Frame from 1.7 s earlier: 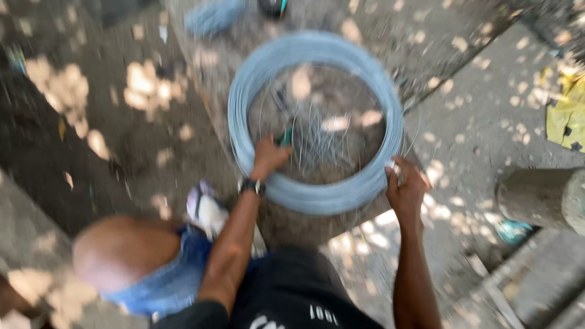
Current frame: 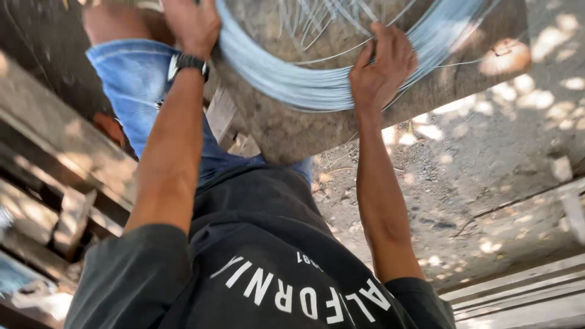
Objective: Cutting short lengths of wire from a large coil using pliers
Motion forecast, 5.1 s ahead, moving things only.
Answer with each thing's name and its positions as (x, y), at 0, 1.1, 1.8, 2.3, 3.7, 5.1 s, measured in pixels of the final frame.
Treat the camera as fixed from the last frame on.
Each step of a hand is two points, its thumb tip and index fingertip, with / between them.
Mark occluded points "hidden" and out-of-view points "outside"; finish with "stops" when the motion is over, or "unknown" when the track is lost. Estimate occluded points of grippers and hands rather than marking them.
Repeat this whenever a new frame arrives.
green-handled cutting pliers: hidden (247, 23) (230, 1) outside outside outside
left hand: outside (262, 47)/(246, 31) (238, 20)/(235, 24) outside outside/(323, 3) outside
right hand: (372, 42)/(374, 27) (428, 107)/(438, 98) (443, 94)/(447, 95) (420, 97)/(423, 104) (407, 104)/(409, 100) unknown

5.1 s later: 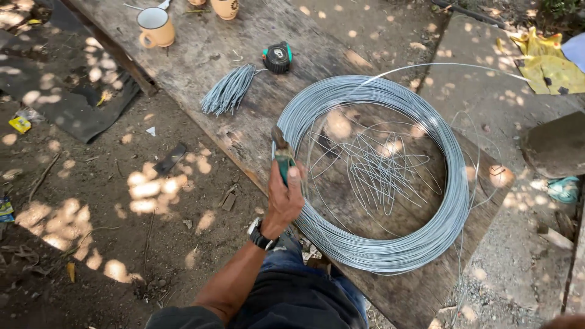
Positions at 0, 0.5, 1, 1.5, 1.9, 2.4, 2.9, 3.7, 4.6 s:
green-handled cutting pliers: (282, 157) (325, 163) stops
loose strand of wire: hidden hidden (460, 112) (391, 198) (373, 200) (366, 204) (371, 216) (373, 242) (382, 207)
left hand: (293, 170)/(298, 168) (326, 177)/(315, 161) (303, 162)/(302, 152) (350, 192)/(360, 191) (345, 176)/(357, 180) (346, 178)/(358, 182) (356, 187)/(364, 197) (362, 225)/(352, 238) (322, 175)/(320, 156)

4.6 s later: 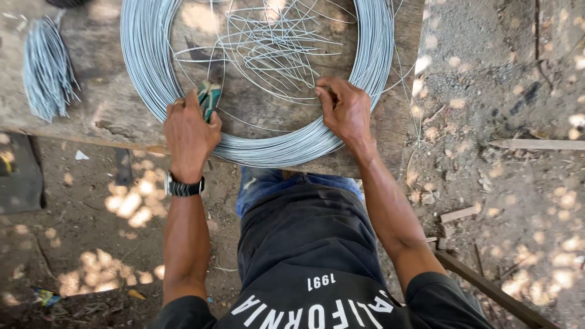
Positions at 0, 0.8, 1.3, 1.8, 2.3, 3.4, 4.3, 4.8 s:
green-handled cutting pliers: (210, 95) (284, 115) (285, 109) (285, 106) (249, 87) (229, 98) (217, 111) (265, 135)
loose strand of wire: (297, 98) (299, 77) (299, 76) (298, 77) (316, 95) (288, 99) (272, 130) (299, 157)
left hand: (215, 115)/(195, 97) (284, 140)/(289, 126) (284, 134)/(286, 108) (287, 129)/(286, 116) (262, 106)/(246, 97) (258, 106)/(258, 107) (237, 115)/(246, 117) (279, 155)/(272, 171)
right hand: (316, 87)/(319, 85) (311, 82)/(308, 82) (307, 86)/(305, 84) (309, 85)/(307, 85) (350, 106)/(349, 105) (316, 112)/(318, 111) (293, 131)/(299, 127) (310, 146)/(343, 110)

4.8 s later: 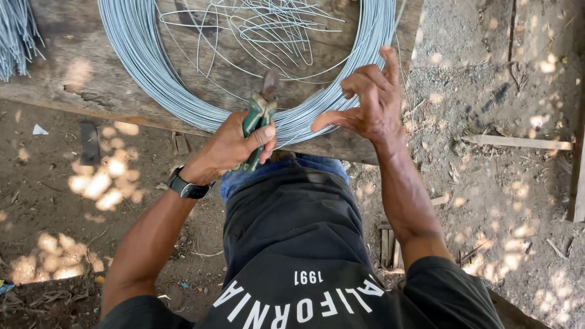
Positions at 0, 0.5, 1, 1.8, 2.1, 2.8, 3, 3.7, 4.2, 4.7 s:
green-handled cutting pliers: (262, 108) (205, 76) (281, 103) (269, 82) (237, 54) (244, 71) (242, 73) (193, 37) (216, 34) (148, 12)
loose strand of wire: (297, 133) (286, 101) (304, 62) (317, 62) (323, 63) (318, 77) (325, 72) outside (254, 82) (241, 79)
left hand: (278, 129)/(269, 146) (225, 89)/(231, 95) (289, 127)/(286, 122) (284, 99)/(271, 101) (255, 78)/(239, 78) (226, 87)/(229, 80) (239, 89)/(231, 83) (215, 55)/(209, 64) (233, 50)/(250, 46) (170, 16)/(180, 25)
right hand: (308, 123)/(345, 86) (326, 87)/(331, 83) (317, 67)/(316, 70) (339, 69)/(346, 58) (352, 63)/(357, 60) (354, 66)/(356, 67) (359, 64)/(363, 64) (582, 59)/outside (545, 56)/(543, 19) (489, 45)/(478, 22)

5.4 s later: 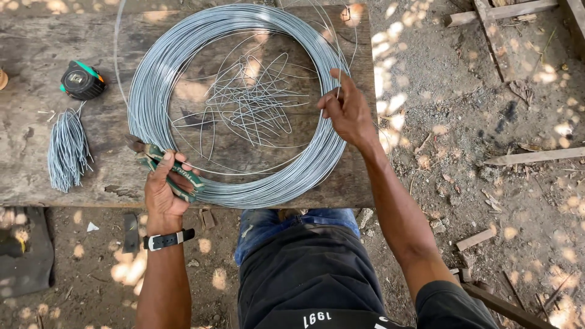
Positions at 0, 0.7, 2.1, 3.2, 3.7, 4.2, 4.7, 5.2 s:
green-handled cutting pliers: (157, 157) (155, 166) (192, 190) (216, 171) (210, 163) (266, 158) (238, 151) (246, 151)
loose strand of wire: (251, 173) (270, 210) outside (288, 190) (285, 185) (298, 174) (297, 171) (301, 177)
left hand: (169, 155)/(172, 155) (171, 158)/(172, 160) (202, 180)/(212, 181) (218, 156)/(230, 157) (222, 156)/(226, 160) (276, 150)/(282, 156) (248, 145)/(258, 149) (255, 151)/(266, 156)
right hand: (332, 98)/(334, 74) (338, 77)/(333, 54) (361, 14)/outside (356, 188)/(344, 194) (351, 189)/(355, 195) (316, 179)/(309, 167) (340, 176)/(331, 177) (330, 177)/(343, 173)

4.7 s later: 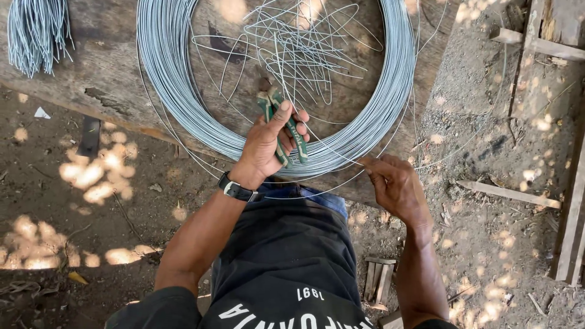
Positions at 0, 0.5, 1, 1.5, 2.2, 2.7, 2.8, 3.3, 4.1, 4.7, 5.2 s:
green-handled cutting pliers: (275, 106) (287, 111) (314, 160) (291, 119) (314, 144) (318, 138) (313, 138) (260, 95) (272, 98) (287, 88) (288, 89)
loose strand of wire: (329, 149) (333, 158) (347, 172) (358, 113) (336, 109) (341, 119) (342, 120) (335, 128) (338, 116) (326, 111) (342, 129)
left hand: (289, 104)/(297, 111) (298, 115)/(306, 124) (325, 172)/(306, 190) (303, 135)/(304, 141) (320, 159)/(313, 152) (319, 160)/(313, 144) (314, 161)/(307, 147) (264, 110)/(251, 95) (270, 118)/(267, 119) (305, 95)/(311, 103) (307, 97)/(311, 105)
right hand: (368, 168)/(357, 165) (360, 167)/(372, 166) (356, 169)/(387, 145) (382, 131)/(381, 129) (351, 124)/(349, 121) (346, 123)/(345, 123) (346, 124)/(343, 124) (366, 142)/(370, 141) (360, 134)/(365, 140) (341, 122)/(346, 128) (363, 135)/(373, 136)

